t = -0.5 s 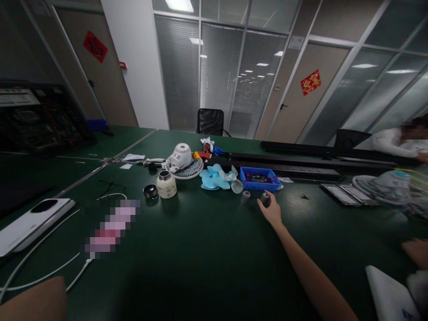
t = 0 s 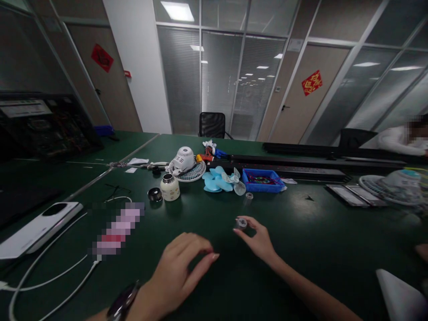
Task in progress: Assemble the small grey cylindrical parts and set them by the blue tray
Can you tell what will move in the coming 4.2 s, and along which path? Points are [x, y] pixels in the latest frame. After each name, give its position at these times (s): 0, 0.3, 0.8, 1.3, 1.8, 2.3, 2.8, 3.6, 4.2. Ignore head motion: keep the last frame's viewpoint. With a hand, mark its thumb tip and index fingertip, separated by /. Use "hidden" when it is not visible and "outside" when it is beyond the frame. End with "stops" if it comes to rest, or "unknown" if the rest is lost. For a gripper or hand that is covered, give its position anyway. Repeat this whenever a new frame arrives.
small grey cylindrical part: [241, 224] [230, 228] [209, 235] [242, 224] [265, 202] stops
small grey cylindrical part: [249, 199] [249, 199] [249, 199] [249, 199] [249, 199] [249, 199] [249, 199] [249, 199] [211, 231]
tiny metal piece: hidden hidden hidden hidden [194, 236] [193, 238] [264, 197] hidden hidden
right hand: [237, 229]/[239, 217] [207, 243]/[206, 234] [204, 245]/[206, 232] [238, 229]/[238, 219] [259, 207]/[269, 194] [195, 238]/[195, 235] [268, 195]/[267, 197] [251, 198]/[253, 188] [208, 241]/[206, 219]

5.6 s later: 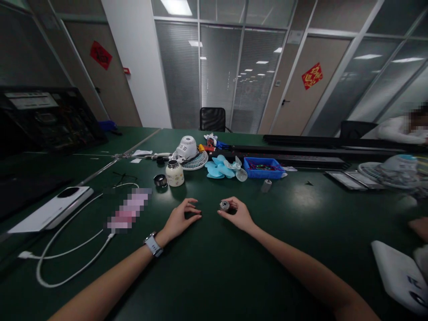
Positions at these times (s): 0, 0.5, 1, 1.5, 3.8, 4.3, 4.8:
small grey cylindrical part: [266, 185] [266, 185] [266, 185] hidden [217, 209] [214, 206] [214, 207]
small grey cylindrical part: [225, 206] [255, 185] stops
tiny metal piece: hidden hidden [201, 210] [253, 180] hidden hidden hidden
left hand: [201, 217]/[199, 203] [198, 211]/[198, 200] [191, 201]/[194, 204] [193, 201]/[196, 205] unknown
right hand: [222, 211]/[225, 202] [248, 188]/[259, 177] [205, 209]/[206, 208] [255, 178]/[255, 180] [213, 218]/[217, 203] [212, 218]/[214, 210] [209, 218]/[212, 209]

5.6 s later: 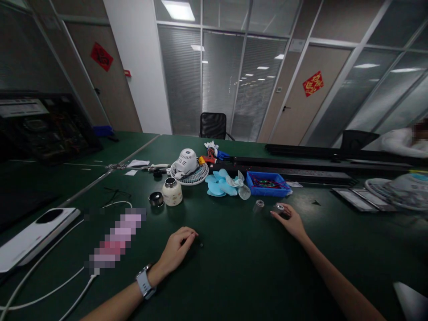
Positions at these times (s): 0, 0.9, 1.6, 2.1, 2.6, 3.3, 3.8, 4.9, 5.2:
small grey cylindrical part: [258, 207] [258, 207] [258, 207] [259, 206] [214, 242] [210, 244] [223, 236] [257, 203] [257, 203]
tiny metal piece: [201, 245] [257, 212] [279, 206] hidden hidden hidden hidden hidden hidden
tiny metal piece: hidden hidden hidden hidden hidden hidden hidden [201, 240] [256, 199]
left hand: [195, 233]/[196, 246] [193, 231]/[191, 245] [195, 232]/[192, 245] [195, 232]/[192, 246] [210, 249]/[213, 237] [204, 240]/[203, 238] [199, 244]/[201, 234] [188, 230]/[193, 239] [189, 230]/[189, 243]
right hand: [273, 213]/[279, 204] [259, 215]/[256, 212] [282, 207]/[280, 205] [256, 207]/[255, 197] [212, 255]/[211, 229] [207, 255]/[203, 239] [220, 245]/[219, 232] [204, 241]/[202, 238] [259, 198]/[257, 198]

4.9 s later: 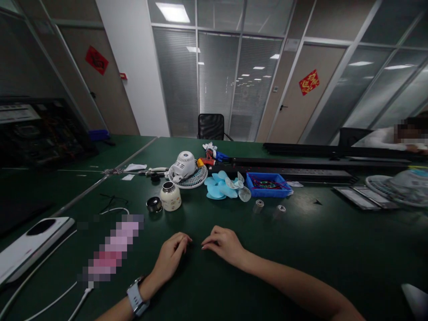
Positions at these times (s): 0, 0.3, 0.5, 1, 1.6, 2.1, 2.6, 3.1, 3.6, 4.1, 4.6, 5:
small grey cylindrical part: [280, 212] [279, 212] [279, 212] [279, 211] [224, 248] [213, 249] [239, 240] [282, 206] stops
tiny metal piece: hidden hidden hidden hidden hidden hidden hidden [195, 252] [195, 252] [251, 208] [280, 202] [280, 202]
tiny metal piece: [202, 246] [257, 201] [258, 202] hidden hidden hidden hidden hidden hidden hidden hidden hidden
left hand: [188, 237]/[193, 246] [188, 237]/[189, 250] [189, 237]/[188, 252] [191, 238]/[190, 252] [201, 252]/[206, 240] [204, 242]/[204, 230] [195, 241]/[200, 238] [192, 240]/[199, 244] [186, 238]/[194, 245] [188, 234]/[190, 245] stops
right hand: [205, 247]/[203, 244] [260, 200]/[258, 200] [260, 200]/[258, 201] [275, 212]/[278, 202] [219, 263]/[217, 235] [208, 263]/[208, 235] [236, 248]/[234, 234] [275, 208]/[280, 199] [204, 269]/[198, 248] [253, 211]/[251, 208] [283, 200]/[283, 201] [282, 201]/[284, 198]

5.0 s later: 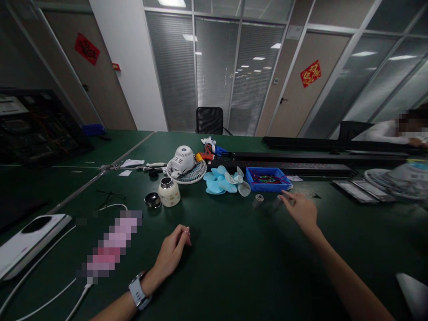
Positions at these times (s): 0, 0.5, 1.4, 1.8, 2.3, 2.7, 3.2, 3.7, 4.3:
small grey cylindrical part: [258, 201] [258, 202] [214, 247] [249, 210] [259, 197] stops
tiny metal piece: hidden hidden hidden hidden [199, 247] [199, 247] [233, 208] [259, 192] [259, 192]
left hand: [189, 230]/[190, 239] [191, 231]/[191, 234] [198, 245]/[196, 238] [198, 243]/[200, 229] [193, 235]/[197, 232] [185, 233]/[191, 236] [186, 237]/[191, 246] [189, 237]/[193, 247] [189, 238]/[193, 248]
right hand: [281, 196]/[283, 192] [253, 206]/[253, 197] [209, 261]/[205, 246] [244, 215]/[244, 207] [254, 199]/[257, 193] [214, 251]/[210, 232] [234, 209]/[234, 207] [262, 191]/[262, 191] [261, 190]/[262, 192]

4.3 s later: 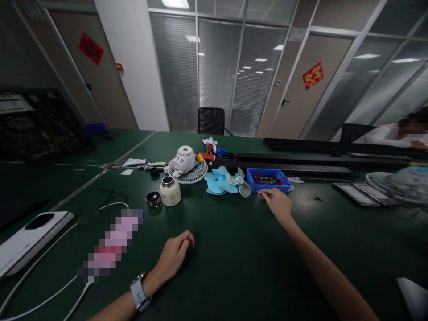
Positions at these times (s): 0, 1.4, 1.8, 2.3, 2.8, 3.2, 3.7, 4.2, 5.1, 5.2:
small grey cylindrical part: hidden [218, 243] [213, 244] [238, 238] [273, 199] stops
left hand: [190, 237]/[193, 247] [209, 248]/[215, 233] [205, 237]/[209, 232] [199, 248]/[204, 230] [198, 247]/[203, 228] [195, 236]/[198, 224] [190, 230]/[194, 227] [191, 231]/[193, 227] [190, 234]/[192, 231] [190, 235]/[192, 232]
right hand: [261, 191]/[262, 192] [215, 254]/[210, 238] [208, 256]/[206, 240] [233, 249]/[229, 234] [267, 201]/[267, 196] [263, 225]/[263, 210] [199, 252]/[196, 242] [207, 243]/[204, 239] [275, 194]/[273, 194] [275, 193]/[274, 192]

